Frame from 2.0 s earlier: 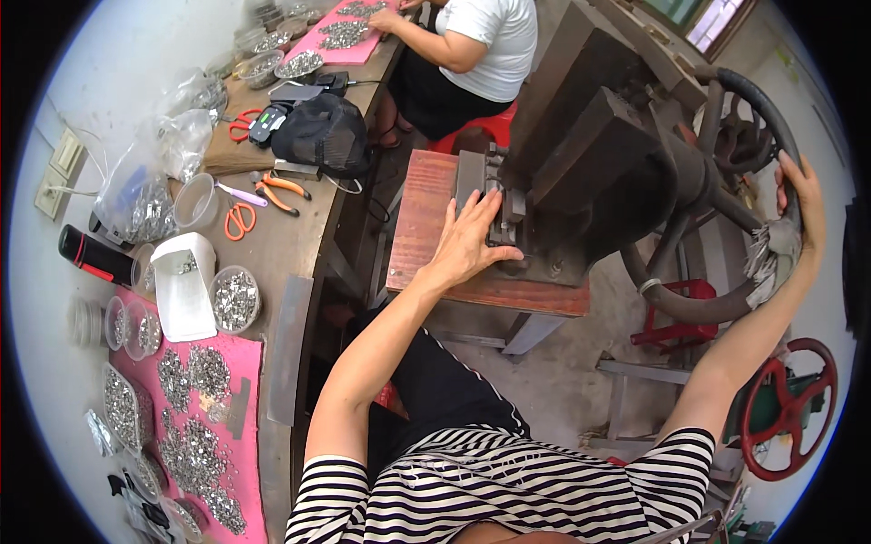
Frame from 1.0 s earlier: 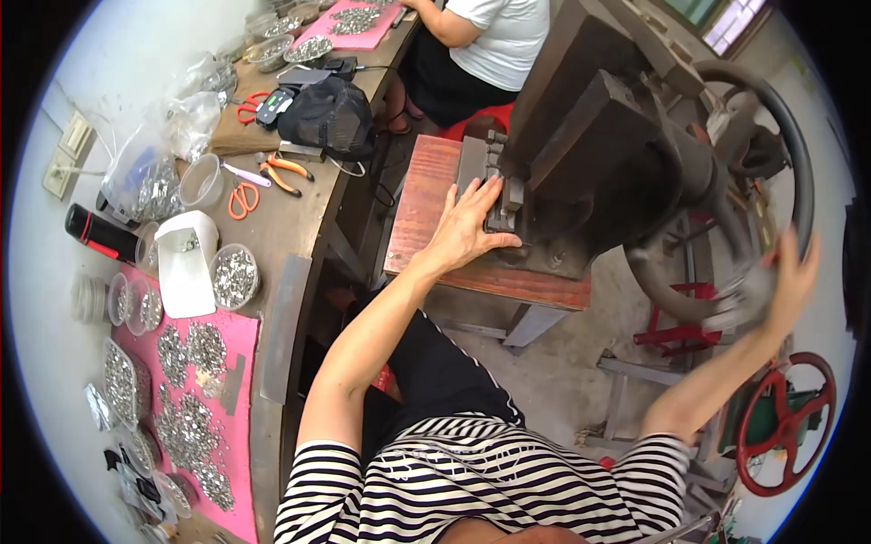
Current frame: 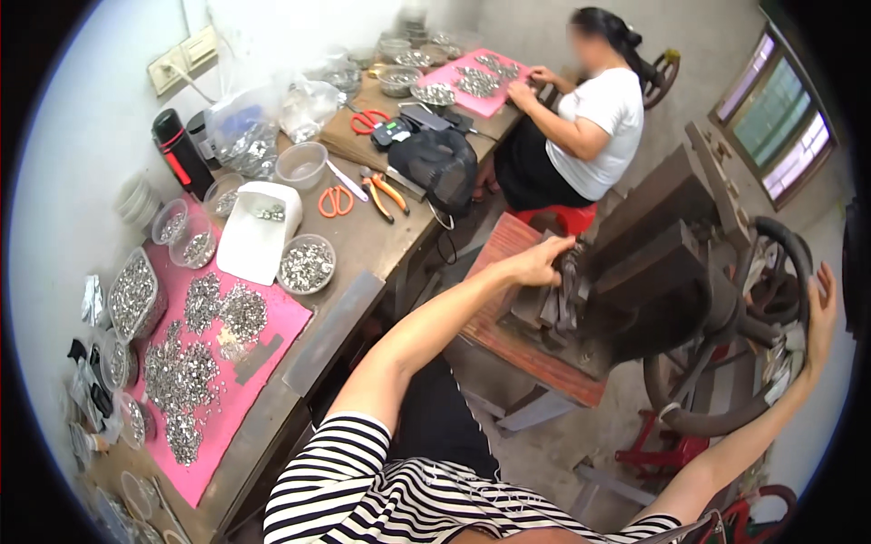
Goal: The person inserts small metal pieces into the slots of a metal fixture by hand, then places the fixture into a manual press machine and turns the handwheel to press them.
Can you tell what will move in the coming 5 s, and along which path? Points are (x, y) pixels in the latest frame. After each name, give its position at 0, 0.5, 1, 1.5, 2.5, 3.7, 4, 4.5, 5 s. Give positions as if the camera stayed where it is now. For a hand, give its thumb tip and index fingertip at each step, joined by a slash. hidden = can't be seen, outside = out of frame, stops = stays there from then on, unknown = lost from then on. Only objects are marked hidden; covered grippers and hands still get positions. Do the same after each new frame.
dark metal press handwheel: (735, 324) (734, 329) (736, 334) (704, 361) stops
long slotted metal fixture: (565, 288) (566, 296) (563, 290) (490, 329) (277, 391) (261, 415) stops
left hand: (563, 285)/(581, 247) (557, 304)/(571, 288) (535, 314)/(564, 293) (480, 347)/(489, 324) (258, 410)/(245, 392) (268, 415)/(238, 403) (269, 413)/(236, 398) (284, 359)/(277, 337) (277, 338)/(273, 334)
right hand: (818, 288)/(825, 268) (812, 299)/(820, 275) (812, 299)/(814, 277) (632, 355)/(643, 319) (295, 378)/(275, 356) (281, 370)/(269, 366) (262, 298)/(248, 295) (307, 341)/(287, 332) (297, 319)/(289, 317)

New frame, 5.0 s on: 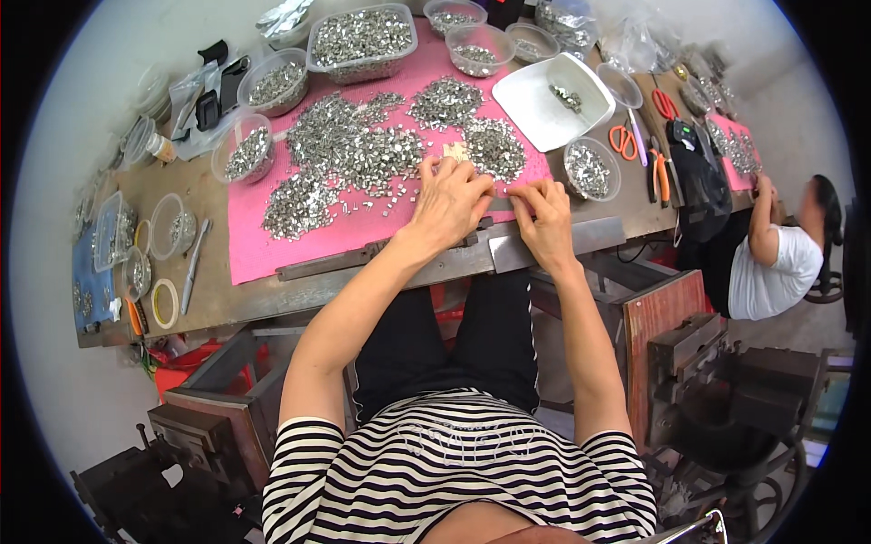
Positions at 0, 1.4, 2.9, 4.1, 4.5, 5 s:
left hand: (485, 197)/(486, 190) (431, 207)/(428, 203) (396, 230)/(392, 215) (352, 239)/(327, 209) (376, 248)/(342, 211) (333, 233)/(328, 230)
right hand: (518, 197)/(514, 190) (492, 209)/(495, 204) (463, 233)/(463, 227) (437, 274)/(429, 259) (398, 219)/(381, 205) (381, 214)/(376, 205)

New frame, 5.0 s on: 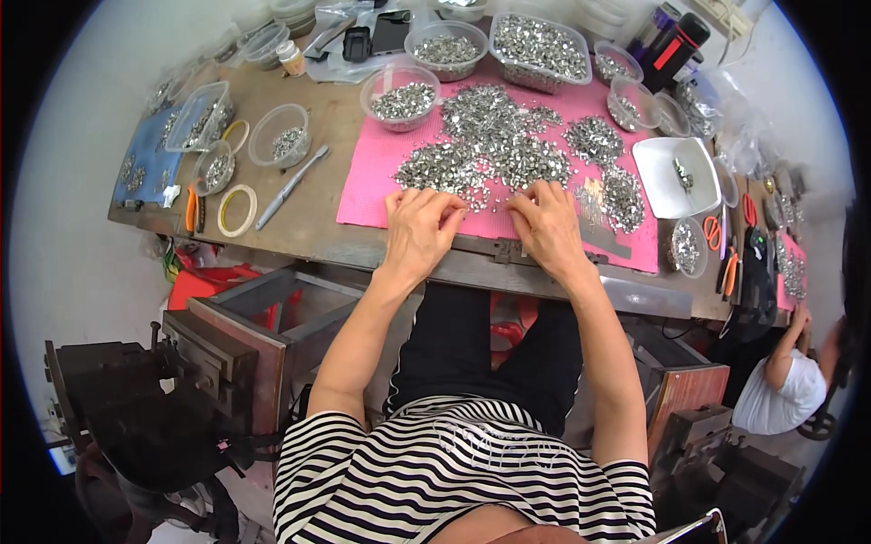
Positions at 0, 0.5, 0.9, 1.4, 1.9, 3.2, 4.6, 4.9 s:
left hand: (462, 213)/(458, 208) (462, 219)/(456, 213) (464, 212)/(460, 207) (460, 214)/(458, 209) (462, 214)/(458, 209) (681, 388)/(664, 387) (553, 374)/(531, 371) (539, 371)/(519, 372)
right hand: (510, 214)/(509, 204) (504, 212)/(502, 205) (493, 208)/(498, 204) (536, 245)/(540, 240) (539, 255)/(543, 248) (703, 372)/(763, 405) (543, 326)/(534, 318) (605, 452)/(599, 412)

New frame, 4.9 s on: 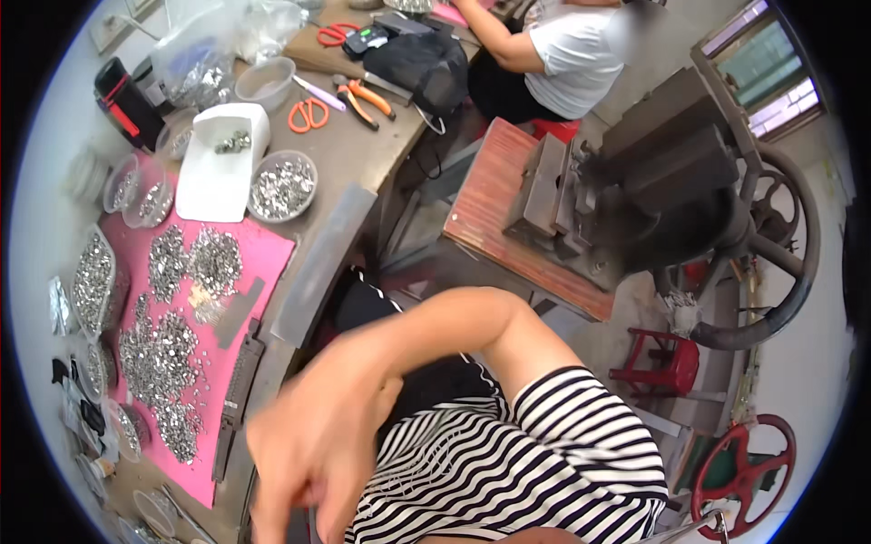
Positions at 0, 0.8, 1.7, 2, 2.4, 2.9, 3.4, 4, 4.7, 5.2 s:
left hand: (391, 369)/(384, 392) (205, 445)/(205, 450) (216, 427)/(213, 432) (214, 432)/(213, 434) (215, 434)/(214, 436) (216, 433)/(214, 434) (211, 433)/(209, 433) (209, 435)/(206, 434) (214, 433)/(210, 432) (212, 440)/(208, 438)
right hand: (371, 522)/(303, 535) (219, 383)/(211, 385) (210, 392)/(209, 389) (230, 376)/(226, 374) (247, 379)/(240, 383) (211, 414)/(205, 412) (203, 397)/(201, 393) (203, 381)/(199, 378) (199, 371)/(196, 370) (206, 390)/(201, 394)

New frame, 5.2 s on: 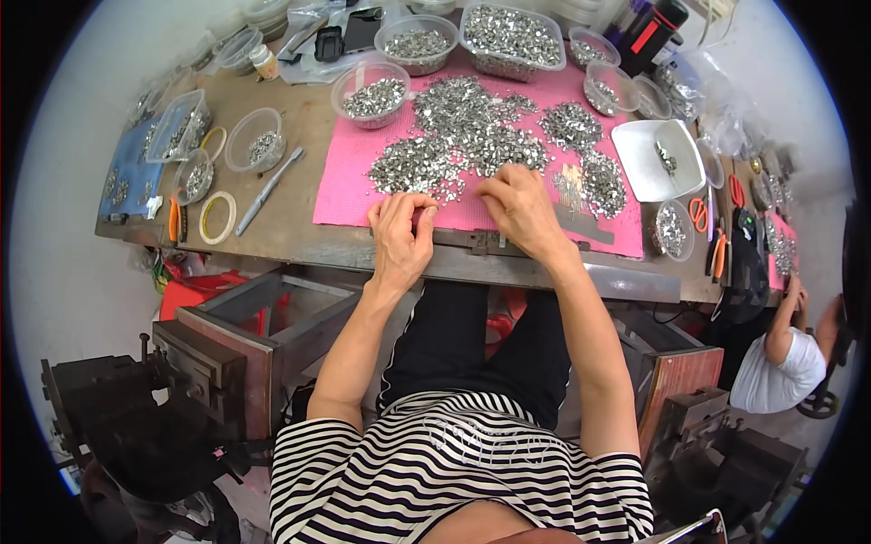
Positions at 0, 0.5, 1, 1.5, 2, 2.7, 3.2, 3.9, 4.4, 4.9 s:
left hand: (431, 210)/(432, 205) (430, 210)/(429, 205) (430, 212)/(430, 206) (507, 242)/(507, 236) (487, 227)/(493, 218) (446, 203)/(436, 201) (443, 204)/(444, 198) (432, 205)/(430, 204) (521, 242)/(521, 236) (510, 237)/(513, 230)
right hand: (487, 196)/(482, 191) (468, 202)/(469, 197) (472, 205)/(468, 201) (537, 231)/(541, 224) (530, 247)/(533, 239) (465, 193)/(463, 187) (471, 199)/(478, 194) (511, 203)/(510, 203) (542, 246)/(545, 240) (538, 243)/(542, 234)

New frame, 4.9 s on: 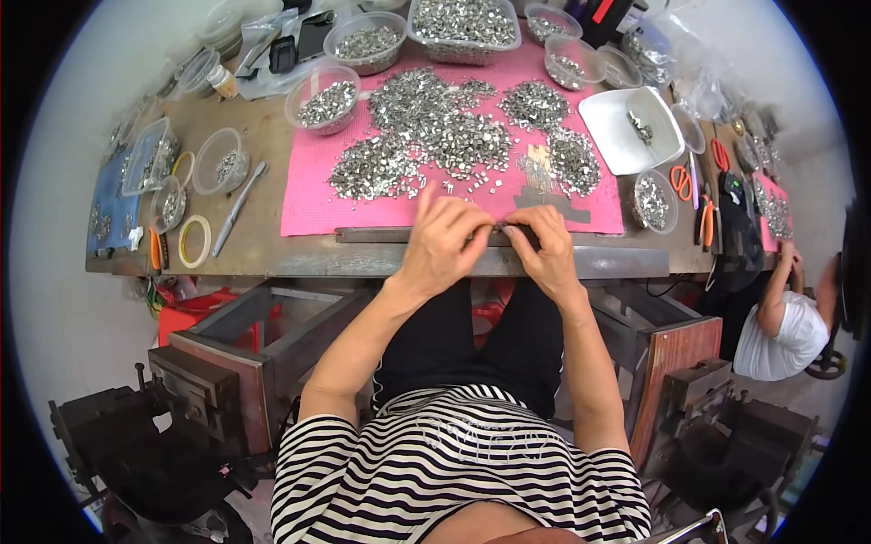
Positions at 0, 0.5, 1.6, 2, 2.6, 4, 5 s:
left hand: (480, 227)/(481, 220) (412, 209)/(411, 190) (493, 231)/(492, 219) (500, 229)/(495, 213) (460, 247)/(442, 218) unknown
right hand: (510, 230)/(512, 220) (459, 203)/(458, 197) (513, 233)/(517, 227) (520, 233)/(518, 226) (531, 244)/(548, 215) (582, 218)/(582, 209) (574, 214)/(577, 210)

